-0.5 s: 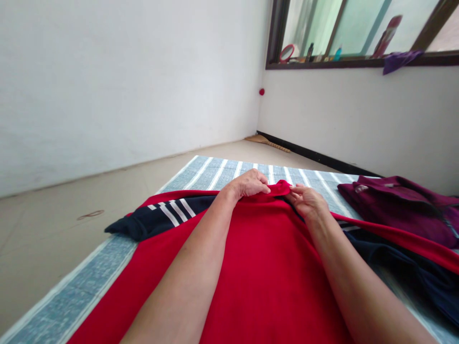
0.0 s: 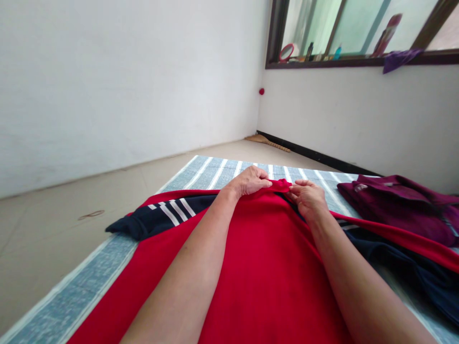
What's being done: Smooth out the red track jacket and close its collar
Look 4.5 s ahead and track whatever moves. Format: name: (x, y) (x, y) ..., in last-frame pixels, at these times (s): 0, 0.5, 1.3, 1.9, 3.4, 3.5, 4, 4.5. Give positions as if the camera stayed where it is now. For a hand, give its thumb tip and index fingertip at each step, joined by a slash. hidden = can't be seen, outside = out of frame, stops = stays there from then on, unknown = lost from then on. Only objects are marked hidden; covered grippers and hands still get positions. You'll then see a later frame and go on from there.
left hand: (272, 185)/(268, 192) (272, 186)/(268, 192) (250, 195)/(254, 191) (250, 187)/(251, 189) (266, 190)/(272, 190) (268, 189)/(275, 189) (252, 191)/(252, 193) (246, 191)/(251, 191)
right hand: (289, 191)/(298, 182) (280, 189)/(271, 184) (278, 190)/(276, 195) (277, 191)/(274, 186) (287, 191)/(276, 186) (287, 193)/(276, 190) (287, 193)/(277, 193) (284, 193)/(278, 197)

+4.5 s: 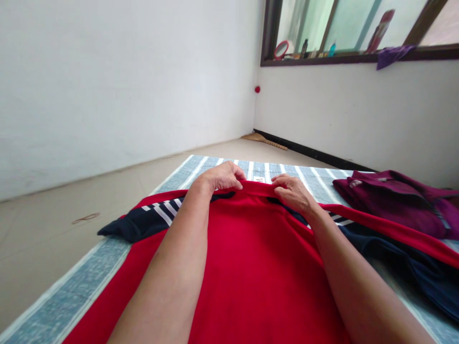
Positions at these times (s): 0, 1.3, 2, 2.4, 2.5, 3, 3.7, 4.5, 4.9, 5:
left hand: (240, 190)/(245, 190) (275, 199)/(273, 203) (277, 210)/(270, 209) (277, 211)/(270, 211) (275, 213)/(269, 214) (274, 213)/(269, 217) (272, 212)/(267, 214) (275, 207)/(269, 212) stops
right hand: (278, 191)/(273, 195) (278, 201)/(272, 189) (283, 194)/(281, 196) (282, 190)/(280, 195) (280, 191)/(279, 195) (276, 192)/(278, 193) (276, 195)/(276, 187) (278, 196)/(282, 184) (280, 183)/(276, 184) (280, 182)/(275, 184)

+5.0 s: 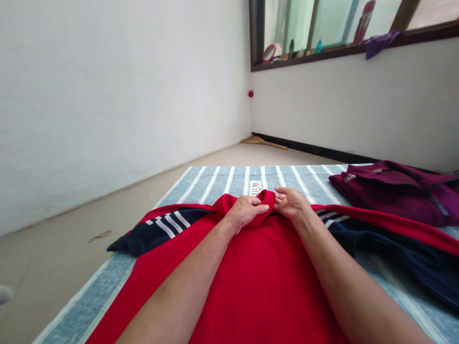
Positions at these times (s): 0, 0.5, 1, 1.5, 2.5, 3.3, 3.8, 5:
left hand: (271, 208)/(266, 214) (270, 213)/(266, 212) (272, 214)/(270, 210) (269, 206)/(266, 212) (269, 201)/(266, 207) (269, 201)/(266, 209) (269, 210)/(268, 207) (273, 228)/(278, 228)
right hand: (274, 185)/(271, 187) (269, 194)/(268, 192) (269, 198)/(274, 187) (271, 197)/(274, 188) (276, 186)/(275, 187) unknown

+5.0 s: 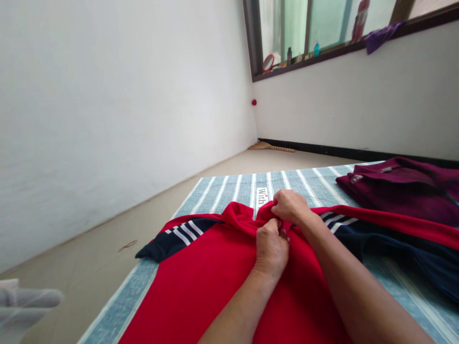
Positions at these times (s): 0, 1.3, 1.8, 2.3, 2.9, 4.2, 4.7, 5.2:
left hand: (281, 232)/(285, 233) (280, 225)/(279, 228) (280, 225)/(278, 227) (279, 225)/(277, 226) (284, 227)/(280, 216) (283, 229)/(279, 225) (281, 225)/(282, 224) (281, 230)/(289, 233)
right hand: (276, 210)/(276, 211) (280, 209)/(274, 204) (278, 201)/(279, 201) (277, 206)/(276, 198) (274, 207)/(270, 198) (278, 194)/(278, 195) (276, 197)/(276, 194) (278, 212)/(275, 204)

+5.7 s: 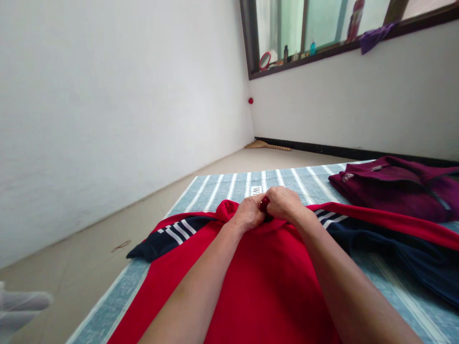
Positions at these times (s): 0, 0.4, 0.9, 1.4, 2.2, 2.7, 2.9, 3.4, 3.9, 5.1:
red track jacket with navy striped sleeves: (264, 287) (264, 286) (264, 285) (262, 284) (258, 282) (256, 281) stops
left hand: (266, 212)/(273, 208) (266, 205)/(262, 211) (264, 209)/(263, 209) (260, 209)/(260, 208) (237, 197)/(234, 200) (238, 194)/(237, 194) (236, 195)/(236, 192) (243, 213)/(240, 206) (233, 216)/(228, 205) (216, 203)/(217, 205)
right hand: (268, 206)/(266, 202) (270, 202)/(264, 201) (268, 217)/(261, 207) (267, 206)/(268, 206) (267, 196)/(269, 185) (272, 197)/(270, 187) (272, 196)/(269, 187) (254, 208)/(255, 205) (248, 213)/(255, 202) (247, 214)/(255, 201)

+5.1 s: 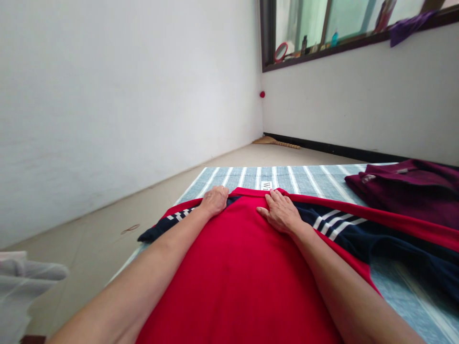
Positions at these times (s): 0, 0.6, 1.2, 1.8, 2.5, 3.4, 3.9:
red track jacket with navy striped sleeves: (258, 277) (261, 274) (262, 274) (261, 276) (264, 280) (259, 319) (259, 319)
left hand: (225, 194)/(226, 197) (237, 209)/(236, 201) (279, 216)/(275, 203) (300, 219)/(287, 203) (310, 223)/(292, 204) (317, 247)/(302, 225) (333, 305)/(314, 263)
right hand: (257, 207)/(265, 195) (263, 195)/(266, 193) (301, 194)/(301, 196) (305, 192)/(302, 194) (302, 192)/(308, 191) (323, 301)/(321, 258) outside/(383, 337)

